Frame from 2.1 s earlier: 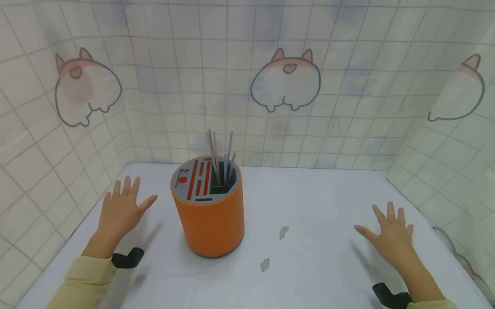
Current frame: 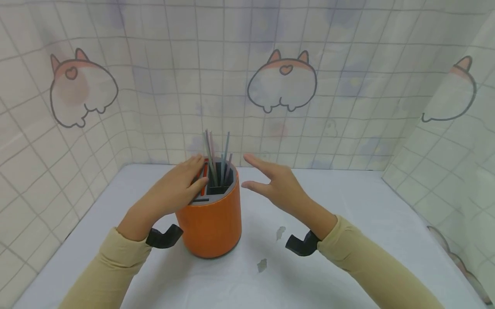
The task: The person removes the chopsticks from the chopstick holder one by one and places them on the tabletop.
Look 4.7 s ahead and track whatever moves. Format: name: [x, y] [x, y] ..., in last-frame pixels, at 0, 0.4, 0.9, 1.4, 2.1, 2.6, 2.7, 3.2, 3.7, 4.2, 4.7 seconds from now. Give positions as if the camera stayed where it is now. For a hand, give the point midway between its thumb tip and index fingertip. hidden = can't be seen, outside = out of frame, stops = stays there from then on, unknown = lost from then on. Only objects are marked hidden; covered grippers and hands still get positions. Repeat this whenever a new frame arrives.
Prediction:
purple chopstick: [228, 169] [228, 169] [228, 169] [229, 164] [250, 140] [283, 132] [283, 144] [280, 171] [269, 199] [265, 218] [260, 227]
right hand: [244, 170] [234, 165] [226, 168] [228, 160] [257, 122] [291, 111] [290, 120] [283, 143] [270, 164] [264, 178] [259, 189]

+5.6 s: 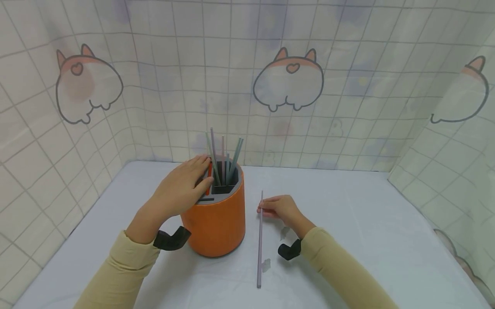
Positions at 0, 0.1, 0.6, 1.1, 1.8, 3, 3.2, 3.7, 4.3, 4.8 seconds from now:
light teal chopstick: [228, 167] [228, 167] [228, 167] [228, 167] [228, 167] [228, 167] [229, 168] [231, 160] [252, 147] [277, 137]
right hand: [259, 201] [259, 202] [258, 206] [261, 208] [259, 183] [233, 165] [228, 167] [231, 157] [257, 134] [289, 114]

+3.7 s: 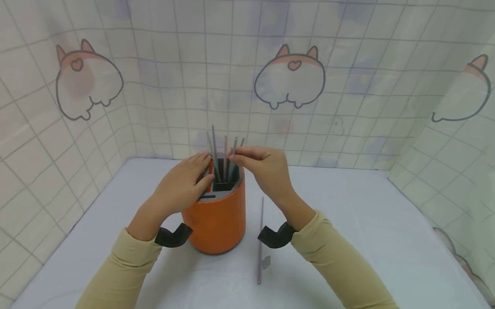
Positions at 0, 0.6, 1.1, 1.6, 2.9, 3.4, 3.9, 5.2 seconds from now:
light teal chopstick: [232, 158] [253, 145] [279, 135] [287, 167] [275, 230] [275, 237] stops
right hand: [232, 155] [259, 132] [291, 112] [294, 137] [276, 191] [274, 198] [272, 203] [252, 155]

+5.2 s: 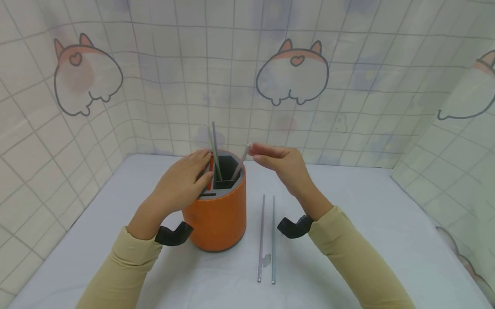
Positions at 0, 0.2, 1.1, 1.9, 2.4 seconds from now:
pale green chopstick: [241, 162] [241, 162] [241, 163] [242, 156] [256, 141]
right hand: [253, 153] [249, 152] [242, 159] [245, 152] [264, 129]

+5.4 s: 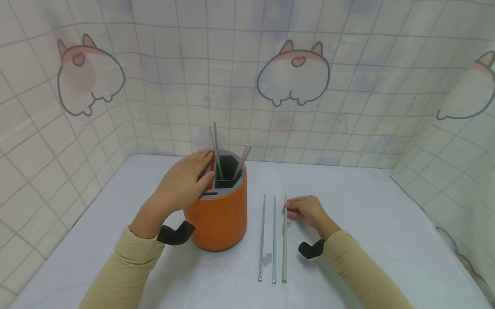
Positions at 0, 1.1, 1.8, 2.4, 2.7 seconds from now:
blue chopstick: [242, 163] [242, 163] [242, 163] [248, 155] [256, 147]
right hand: [284, 201] [261, 165] [245, 160] [254, 147] [264, 137]

